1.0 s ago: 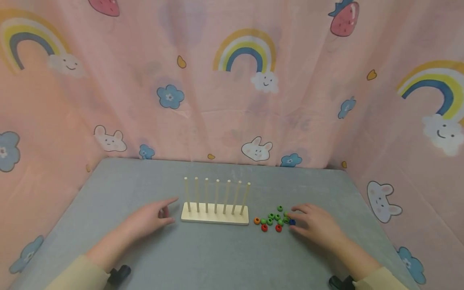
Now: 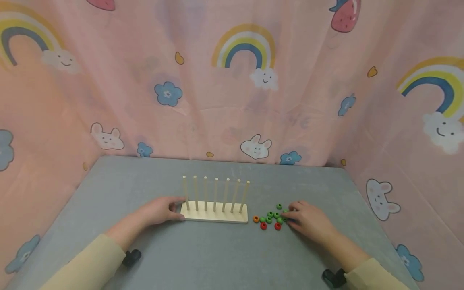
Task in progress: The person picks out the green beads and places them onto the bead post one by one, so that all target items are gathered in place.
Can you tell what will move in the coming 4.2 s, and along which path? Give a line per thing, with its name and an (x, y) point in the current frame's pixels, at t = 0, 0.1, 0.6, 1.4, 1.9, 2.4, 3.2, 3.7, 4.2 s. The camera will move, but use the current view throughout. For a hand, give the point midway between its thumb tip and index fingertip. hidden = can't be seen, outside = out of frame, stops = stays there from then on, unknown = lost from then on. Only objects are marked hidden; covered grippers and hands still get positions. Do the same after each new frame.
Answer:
green bead: (285, 218) (285, 218) (285, 214) (268, 192) (254, 179) (249, 180) (244, 198) (240, 210) (240, 211)
right hand: (290, 219) (290, 219) (290, 215) (273, 193) (259, 180) (254, 181) (249, 200) (247, 211) (247, 211)

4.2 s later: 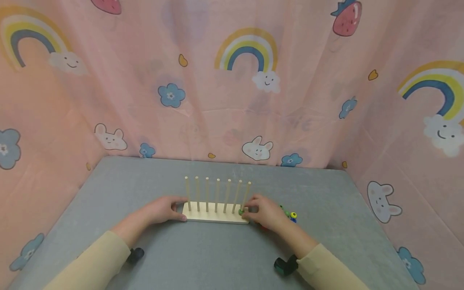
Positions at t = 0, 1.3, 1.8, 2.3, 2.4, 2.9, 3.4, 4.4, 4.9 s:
green bead: hidden (286, 214) (286, 213) (287, 212) (287, 212) (283, 203) (269, 186) (247, 182) (249, 182)
right hand: (248, 212) (294, 212) (291, 214) (291, 214) (291, 214) (289, 203) (274, 187) (251, 183) (253, 182)

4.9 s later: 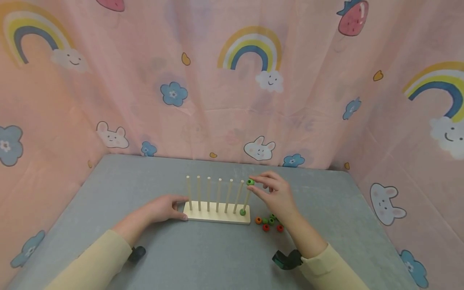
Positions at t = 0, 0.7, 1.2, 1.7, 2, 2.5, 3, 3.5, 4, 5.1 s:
green bead: (251, 183) (252, 184) (249, 191) (245, 204) (243, 209) stops
right hand: (255, 183) (256, 185) (254, 193) (250, 206) (248, 211) (250, 210) (264, 206) (288, 213) (289, 208) (288, 205)

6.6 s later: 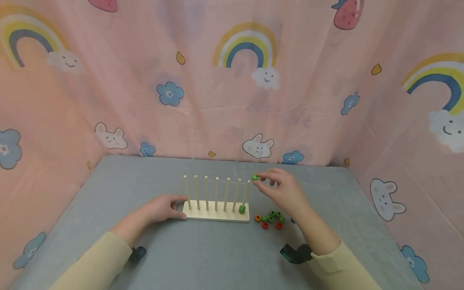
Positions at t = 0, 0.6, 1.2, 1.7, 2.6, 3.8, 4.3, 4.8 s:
green bead: (256, 178) (249, 180) (247, 187) (244, 203) stops
right hand: (260, 180) (255, 181) (253, 190) (250, 206) (253, 207) (287, 217) (288, 222) (288, 222)

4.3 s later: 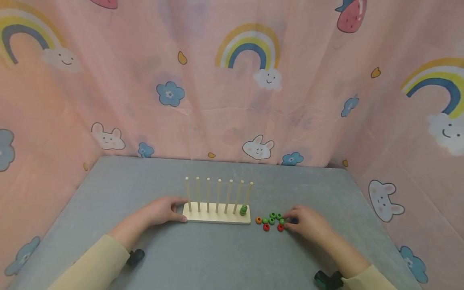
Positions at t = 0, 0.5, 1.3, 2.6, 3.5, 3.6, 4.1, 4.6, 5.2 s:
green bead: (282, 222) (281, 222) (280, 223) (272, 197) (254, 182) (254, 182) (251, 184) (249, 193) (245, 205)
right hand: (289, 223) (289, 224) (287, 224) (278, 199) (260, 183) (259, 183) (256, 185) (255, 195) (252, 207)

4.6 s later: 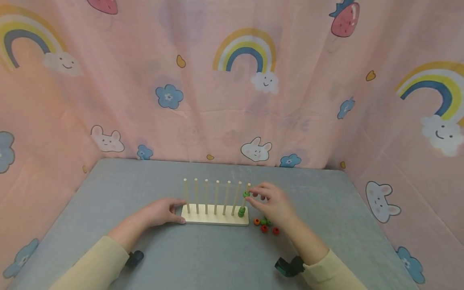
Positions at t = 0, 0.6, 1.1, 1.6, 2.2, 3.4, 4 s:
green bead: (246, 194) (243, 206) stops
green bead: (273, 217) (273, 217) (273, 217) (273, 217) (273, 217) (275, 213) (271, 205)
right hand: (253, 196) (249, 208) (252, 207) (271, 207) (282, 214) (281, 214) (276, 206)

